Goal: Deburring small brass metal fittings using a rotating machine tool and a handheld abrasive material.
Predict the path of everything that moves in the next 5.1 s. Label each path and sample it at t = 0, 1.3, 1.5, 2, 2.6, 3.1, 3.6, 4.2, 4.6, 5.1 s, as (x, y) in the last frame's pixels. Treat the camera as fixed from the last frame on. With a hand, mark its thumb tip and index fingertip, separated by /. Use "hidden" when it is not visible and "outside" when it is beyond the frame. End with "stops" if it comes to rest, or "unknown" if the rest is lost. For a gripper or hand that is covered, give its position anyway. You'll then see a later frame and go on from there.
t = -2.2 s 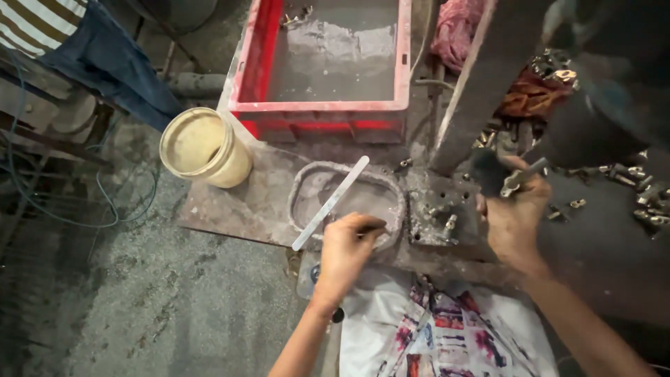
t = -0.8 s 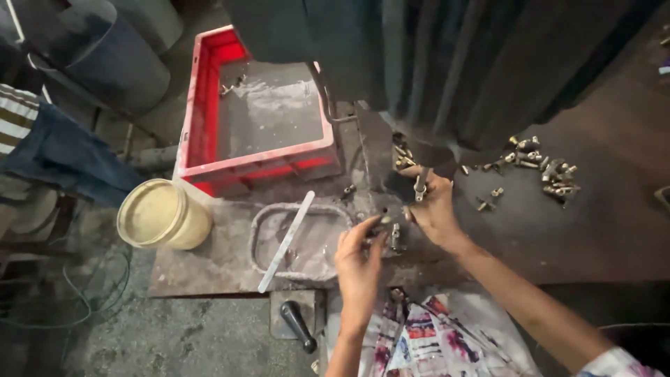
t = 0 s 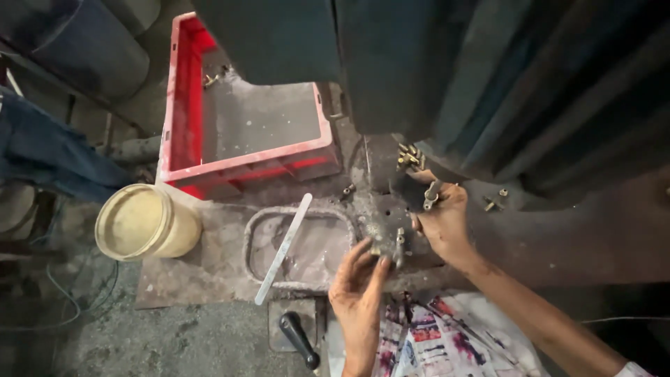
black handheld holder block: (409, 192) (421, 256) (438, 229) (435, 215) (424, 223) (414, 217) (415, 212) (417, 211) (417, 213) (425, 212)
brass valve fitting: (377, 251) (403, 245) (421, 206) (427, 187) (393, 199) (383, 199) (388, 190) (391, 186) (392, 187) (400, 187)
left hand: (385, 265)/(368, 241) (410, 274)/(401, 251) (435, 235)/(425, 216) (437, 210)/(433, 193) (514, 234)/(514, 224) (600, 192)/(606, 160) (545, 215)/(548, 188) (535, 231)/(555, 208) (535, 192)/(532, 176) (510, 265)/(509, 252)
right hand: (407, 198)/(409, 181) (439, 256)/(418, 229) (447, 239)/(430, 207) (444, 230)/(436, 190) (439, 236)/(421, 192) (422, 231)/(421, 194) (420, 230)/(420, 187) (423, 226)/(424, 186) (424, 225)/(423, 184) (434, 226)/(430, 185)

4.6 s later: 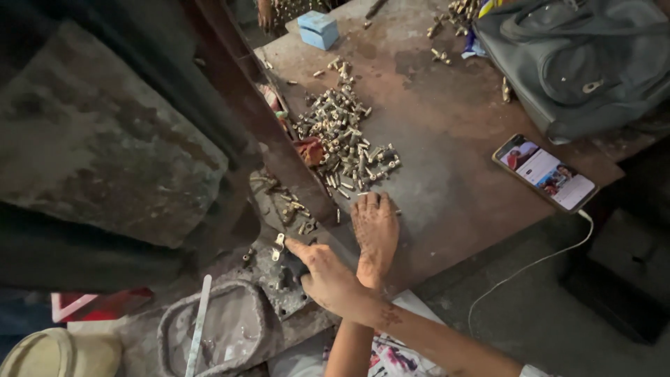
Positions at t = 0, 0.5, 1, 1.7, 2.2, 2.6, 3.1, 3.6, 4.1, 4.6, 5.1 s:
black handheld holder block: (295, 266) (297, 265) (299, 261) (309, 259) (309, 262) (303, 265) (303, 270) (316, 265) (316, 265) (319, 259) (344, 284)
brass valve fitting: (277, 247) (280, 246) (283, 242) (286, 241) (289, 249) (284, 249) (284, 254) (295, 252) (295, 253) (296, 251) (321, 273)
brass valve fitting: hidden hidden hidden (267, 294) (267, 294) (267, 294) (267, 294) (267, 294) (281, 289) (236, 310) (287, 293)
small brass pin: hidden (397, 259) hidden hidden hidden hidden (262, 338) hidden hidden hidden hidden
left hand: (390, 204)/(383, 192) (390, 278)/(386, 266) (360, 253)/(354, 237) (296, 362)/(289, 345) (240, 356)/(243, 340) (238, 362)/(243, 347) (260, 355)/(261, 343) (304, 323)/(296, 318) (281, 306)/(274, 290) (247, 322)/(220, 306) (289, 313)/(282, 294)
right hand: (307, 274)/(290, 239) (310, 273)/(292, 239) (311, 269)/(293, 235) (323, 266)/(300, 239) (321, 275)/(293, 246) (312, 274)/(280, 252) (319, 277)/(282, 253) (321, 273)/(291, 249) (327, 269)/(295, 245) (331, 266)/(290, 246) (362, 292)/(326, 268)

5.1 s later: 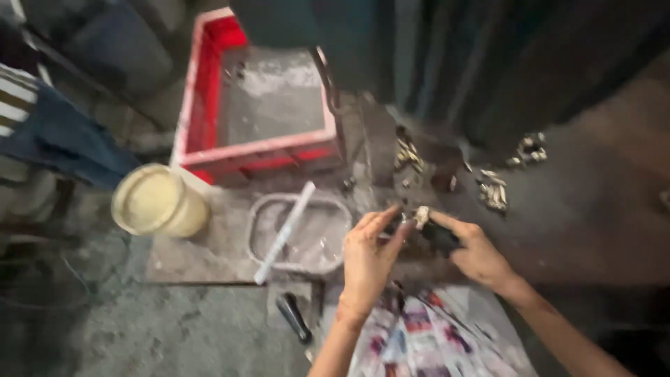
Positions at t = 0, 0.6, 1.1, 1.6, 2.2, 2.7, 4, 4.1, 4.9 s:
black handheld holder block: (440, 237) (421, 234) (434, 212) (430, 199) (437, 198) (446, 190) (447, 208) (432, 213) (437, 205)
brass valve fitting: (403, 217) (407, 226) (429, 187) (413, 177) (413, 185) (421, 180) (429, 185) (417, 187) (424, 182)
brass valve fitting: hidden hidden hidden hidden (442, 289) (396, 213) (388, 211) stops
left hand: (398, 235)/(398, 215) (393, 243)/(388, 223) (430, 201)/(430, 178) (493, 218)/(505, 196) (437, 287)/(437, 277) (411, 245)/(421, 220) (464, 265)/(462, 254) (464, 256)/(456, 241) (453, 275)/(452, 265)
right hand: (454, 252)/(429, 215) (437, 240)/(414, 213) (438, 225)/(431, 187) (444, 213)/(433, 172) (439, 203)/(410, 182) (451, 199)/(418, 175) (453, 222)/(433, 184) (440, 229)/(425, 187) (445, 218)/(423, 187)

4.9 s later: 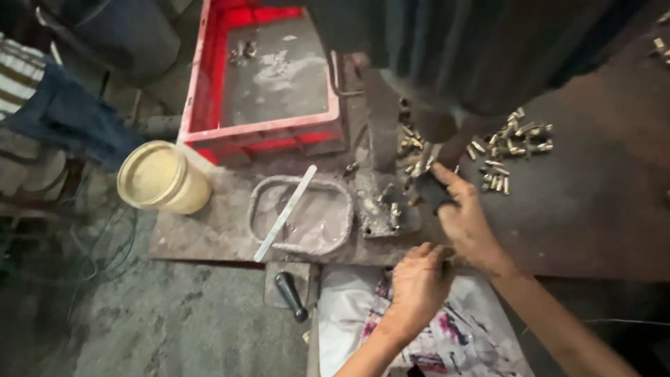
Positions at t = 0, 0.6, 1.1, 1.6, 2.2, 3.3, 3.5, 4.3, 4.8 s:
black handheld holder block: (432, 191) (430, 197) (436, 197) (434, 198) (433, 197) (444, 230) (454, 298) (433, 205) (425, 201)
brass valve fitting: (421, 168) (417, 176) (424, 174) (420, 175) (417, 175) (426, 210) hidden hidden hidden
brass valve fitting: (384, 194) (384, 194) (384, 194) (384, 194) (391, 200) (390, 205) (397, 200) (425, 177) (405, 186)
small brass pin: hidden hidden (376, 241) (398, 236) hidden hidden hidden hidden hidden
left hand: (446, 262)/(445, 253) (323, 247)/(327, 239) (370, 252)/(370, 241) (397, 245)/(393, 231) (391, 216)/(389, 198) (387, 217)/(390, 195) (404, 272)/(408, 257) (423, 190)/(421, 169) (471, 223)/(466, 207)
right hand: (440, 204)/(419, 172) (441, 210)/(422, 170) (438, 204)/(416, 172) (438, 209)/(419, 173) (442, 210)/(424, 170) (453, 236)/(428, 200) (453, 288)/(427, 274) (435, 212)/(427, 172) (438, 212)/(424, 180)

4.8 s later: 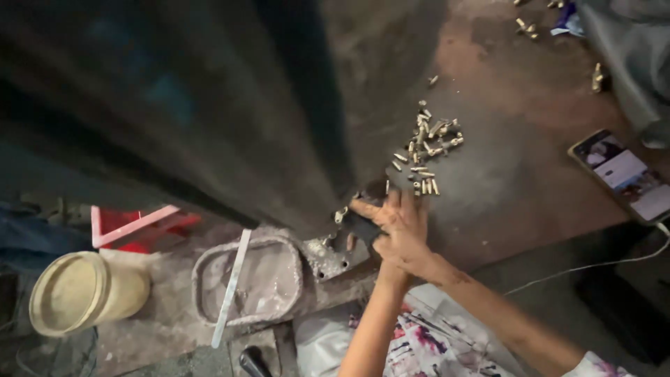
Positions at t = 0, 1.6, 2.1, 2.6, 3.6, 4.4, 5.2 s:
black handheld holder block: (362, 227) (367, 220) (366, 229) (374, 229) (369, 227) (364, 225) (399, 295)
brass valve fitting: (341, 216) (347, 201) (349, 211) (357, 210) (350, 209) (346, 207) hidden
brass valve fitting: hidden hidden (322, 259) (322, 259) (322, 259) (326, 276) (344, 257)
left hand: (417, 229)/(408, 216) (385, 229)/(382, 226) (338, 317)/(340, 306) (293, 303)/(297, 292) (339, 281)/(333, 278) (333, 283)/(319, 266) (364, 300)/(363, 284)
right hand: (378, 234)/(355, 207) (380, 230)/(359, 197) (383, 240)/(354, 211) (377, 235)/(349, 215) (377, 240)/(345, 210) (373, 233)/(344, 202) (411, 290)/(374, 274)

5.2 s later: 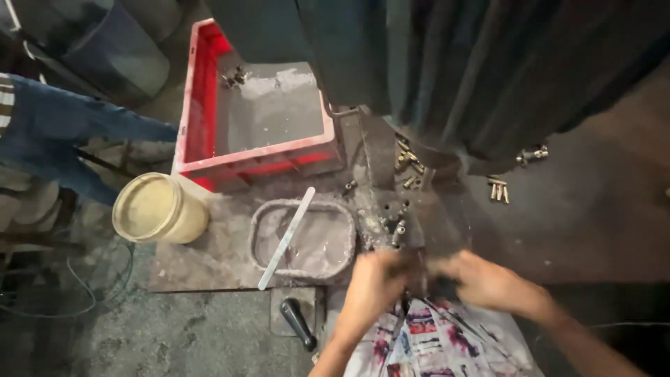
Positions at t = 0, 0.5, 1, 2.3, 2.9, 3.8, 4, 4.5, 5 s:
black handheld holder block: (443, 285) (424, 241) (435, 206) (440, 196) (441, 206) (434, 206) (437, 205) (435, 203) (431, 208)
brass valve fitting: (399, 233) (407, 227) (420, 185) (426, 174) (425, 186) (418, 184) (420, 185) (419, 183) (415, 187)
brass valve fitting: hidden hidden hidden hidden hidden (382, 216) (382, 216) (376, 231) (370, 246)
left hand: (413, 278)/(414, 263) (404, 249)/(395, 228) (405, 216)/(404, 195) (455, 230)/(453, 228) (354, 271)/(357, 256) (375, 265)/(371, 258) (386, 256)/(382, 247) (388, 230)/(395, 215) (372, 258)/(366, 237)
right hand: (457, 283)/(421, 258) (442, 246)/(426, 211) (453, 221)/(440, 189) (454, 210)/(434, 171) (445, 224)/(429, 185) (439, 216)/(417, 184) (441, 219)/(420, 179) (441, 217)/(420, 184) (437, 221)/(413, 185)

